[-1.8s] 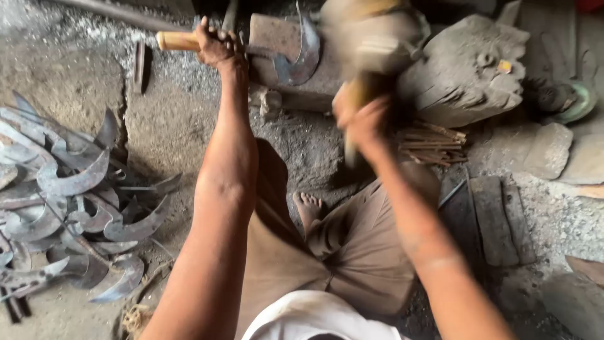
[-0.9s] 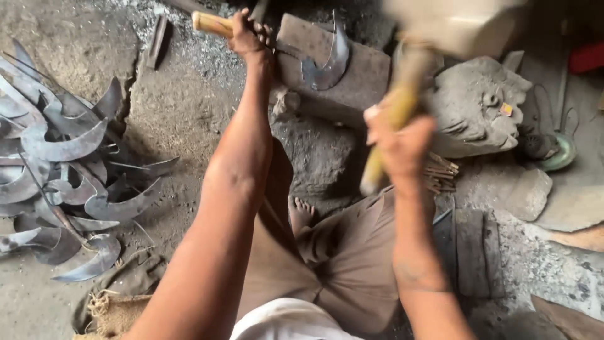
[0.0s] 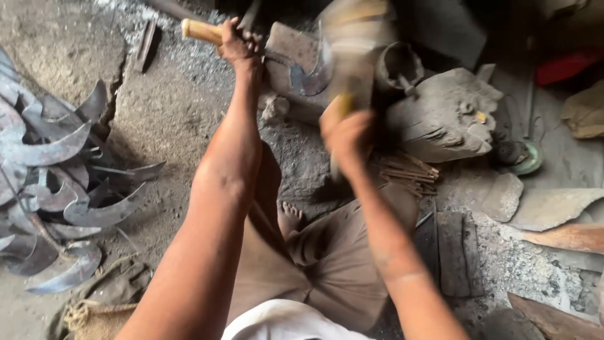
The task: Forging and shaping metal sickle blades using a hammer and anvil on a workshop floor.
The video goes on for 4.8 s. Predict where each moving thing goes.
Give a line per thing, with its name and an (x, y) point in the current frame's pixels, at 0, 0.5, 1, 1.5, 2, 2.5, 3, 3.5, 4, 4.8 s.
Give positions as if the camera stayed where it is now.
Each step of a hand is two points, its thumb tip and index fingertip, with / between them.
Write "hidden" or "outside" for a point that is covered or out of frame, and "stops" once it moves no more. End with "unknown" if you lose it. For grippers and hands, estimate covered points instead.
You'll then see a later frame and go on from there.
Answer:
yellow-handled hammer: (349, 80) (359, 128) (354, 125) (353, 132) (387, 103) (356, 101) (356, 93) (334, 106) (329, 107) (345, 100)
sickle with wooden handle: (281, 59) (286, 58) (289, 65) (317, 126) (336, 154) (317, 141) (314, 143) (302, 159) outside (63, 317)
left hand: (227, 19)/(238, 22) (245, 4)/(242, 13) (284, 59)/(255, 40) (276, 94)/(259, 93) (302, 125)/(296, 143) (304, 130)/(299, 149) (299, 130)/(294, 149) (287, 115)/(283, 110) (191, 147)/(185, 146) (109, 208)/(112, 209)
right hand: (320, 115)/(328, 111) (342, 148)/(353, 141) (339, 146)/(349, 146) (337, 143)/(344, 145) (388, 111)/(365, 122) (359, 100)/(348, 118) (356, 90)/(354, 102) (325, 103)/(328, 109) (320, 105)/(326, 108) (343, 98)/(349, 105)

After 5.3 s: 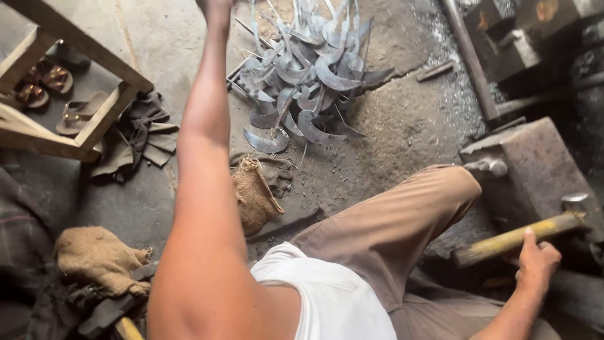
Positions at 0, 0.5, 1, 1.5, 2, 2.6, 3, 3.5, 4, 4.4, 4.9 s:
yellow-handled hammer: (528, 233) (527, 228) (522, 222) (527, 249) (505, 250) (566, 258) (510, 220) outside outside (543, 255) (585, 268)
curved steel sickle blade: (271, 144) (270, 132) (275, 145) (358, 132) (467, 189) (480, 191) (471, 194) (474, 193) (475, 189) (473, 192) (470, 195)
right hand: (527, 229)/(525, 243) (523, 222)/(519, 234) (519, 216)/(523, 229) (534, 239)/(524, 240) (512, 252)/(498, 248) (520, 262)/(528, 264) (477, 238)/(492, 240) (497, 243)/(511, 245) (559, 251)/(585, 252) (499, 259)/(508, 265) (546, 279)/(567, 297)

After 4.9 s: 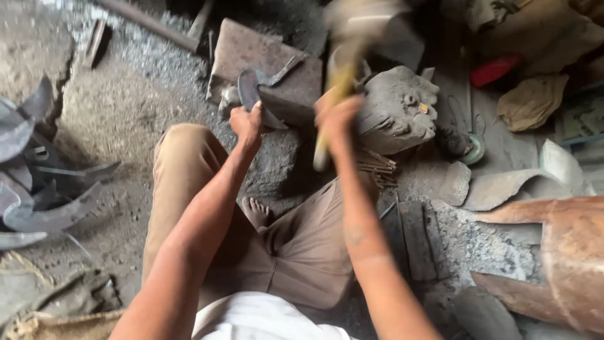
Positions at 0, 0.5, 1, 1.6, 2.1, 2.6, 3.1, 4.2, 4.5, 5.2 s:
yellow-handled hammer: (346, 68) (320, 106) (321, 112) (310, 106) (321, 110) (301, 99) (306, 116) (313, 109) (308, 104) (329, 87)
curved steel sickle blade: (248, 85) (259, 72) (286, 108) (286, 141) (255, 132) (250, 132) (243, 133) (242, 109) (247, 102) (251, 98)
left hand: (260, 100)/(250, 111) (253, 100)/(257, 84) (276, 124)/(285, 107) (276, 152)/(290, 133) (255, 132)/(255, 128) (247, 136)/(249, 126) (243, 134)/(245, 128) (232, 96)/(243, 105) (244, 99)/(255, 100) (253, 96)/(261, 101)
right hand: (337, 96)/(354, 95) (310, 130)/(319, 128) (310, 126)/(318, 127) (304, 123)/(313, 120) (328, 108)/(321, 125) (305, 91)/(307, 105) (312, 86)/(315, 97) (319, 89)/(322, 98) (318, 88)/(309, 107) (323, 88)/(319, 105)

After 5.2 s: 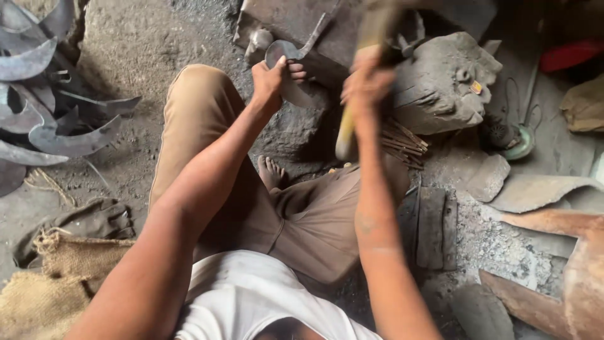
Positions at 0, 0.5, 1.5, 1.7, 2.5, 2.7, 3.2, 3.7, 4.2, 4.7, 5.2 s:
yellow-handled hammer: (368, 52) (353, 79) (396, 61) (526, 56) (359, 97) (355, 95) (364, 100) (362, 112) stops
curved steel sickle blade: (281, 57) (296, 61) (307, 76) (311, 74) (300, 76) (285, 91) (275, 88) (223, 74) (163, 96) (181, 105) (174, 106)
bowl of wooden handles: (404, 222) (404, 222) (404, 222) (404, 222) (404, 222) (404, 222) (404, 222) (352, 232) (394, 248) stops
left hand: (284, 55)/(292, 61) (290, 66)/(296, 60) (308, 90)/(321, 70) (309, 90)/(323, 69) (299, 79)/(301, 69) (287, 78)/(288, 80) (281, 74)/(283, 80) (217, 64)/(221, 71) (129, 72)/(156, 93) (159, 86)/(172, 104) (151, 91)/(163, 109)
right hand: (360, 51)/(353, 71) (337, 80)/(344, 96) (367, 79)/(373, 86) (435, 47)/(444, 56) (338, 114)/(345, 113) (331, 109)/(335, 111) (380, 99)/(385, 102) (363, 234)/(367, 236) (344, 210)/(345, 201) (334, 217)/(338, 209) (352, 216)/(359, 211)

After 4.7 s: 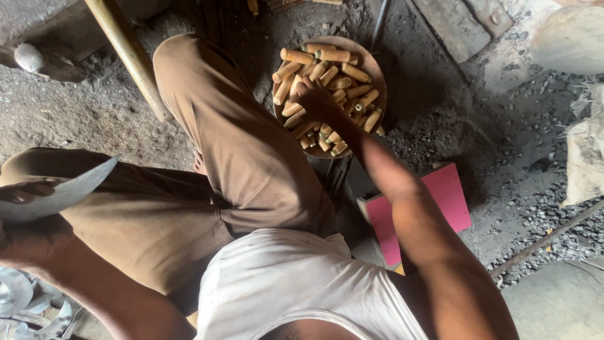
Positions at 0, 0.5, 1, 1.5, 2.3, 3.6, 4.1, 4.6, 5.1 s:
yellow-handled hammer: (121, 42) (121, 42) (121, 42) (121, 42) (121, 42) (103, 38) (88, 37) outside outside
curved steel sickle blade: (33, 203) (20, 216) (71, 200) (181, 208) (184, 213) (7, 111) (17, 101) (38, 91) (35, 91)
wooden sickle handle: hidden (299, 95) (370, 52) outside outside outside outside outside outside
left hand: outside/(26, 211) outside/(17, 225) (40, 225)/(45, 218) (176, 218)/(186, 215) (192, 222)/(191, 209) outside outside outside outside/(19, 25)
right hand: (300, 112)/(295, 102) (305, 98)/(307, 86) (391, 28)/(382, 29) outside outside (107, 54)/(113, 15) (69, 20)/(82, 28) outside outside

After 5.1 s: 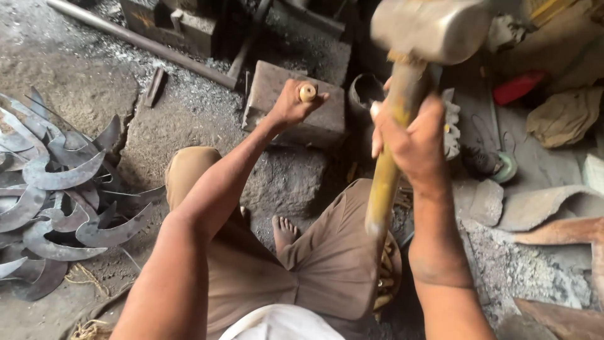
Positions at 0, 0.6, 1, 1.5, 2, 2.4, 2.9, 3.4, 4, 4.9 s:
yellow-handled hammer: (404, 99) (413, 96) (349, 134) (332, 136) (426, 97) (394, 109) (348, 143) (436, 240) (437, 258) (410, 252)
curved steel sickle blade: (275, 126) (266, 121) (267, 126) (270, 120) (273, 116) (269, 124) (260, 117) (292, 169) (291, 189) (295, 178)
wooden sickle handle: (306, 93) (306, 98) (305, 109) (305, 105) (306, 103) (301, 111) (295, 105) (312, 92) (291, 119) (299, 115)
left hand: (327, 97)/(305, 106) (320, 103)/(305, 110) (317, 113)/(307, 116) (312, 111)/(305, 113) (312, 110)/(300, 115) (309, 113)/(298, 118) (308, 115)/(297, 118) (304, 73)/(312, 84) (284, 108)/(281, 127) (158, 80)/(149, 74)
right hand: (371, 110)/(381, 93) (379, 102)/(387, 87) (332, 142)/(339, 124) (335, 133)/(349, 121) (375, 111)/(380, 114) (368, 121)/(375, 112) (330, 155)/(336, 147) (400, 229)/(418, 226) (399, 243)/(416, 240) (419, 239)/(426, 234)

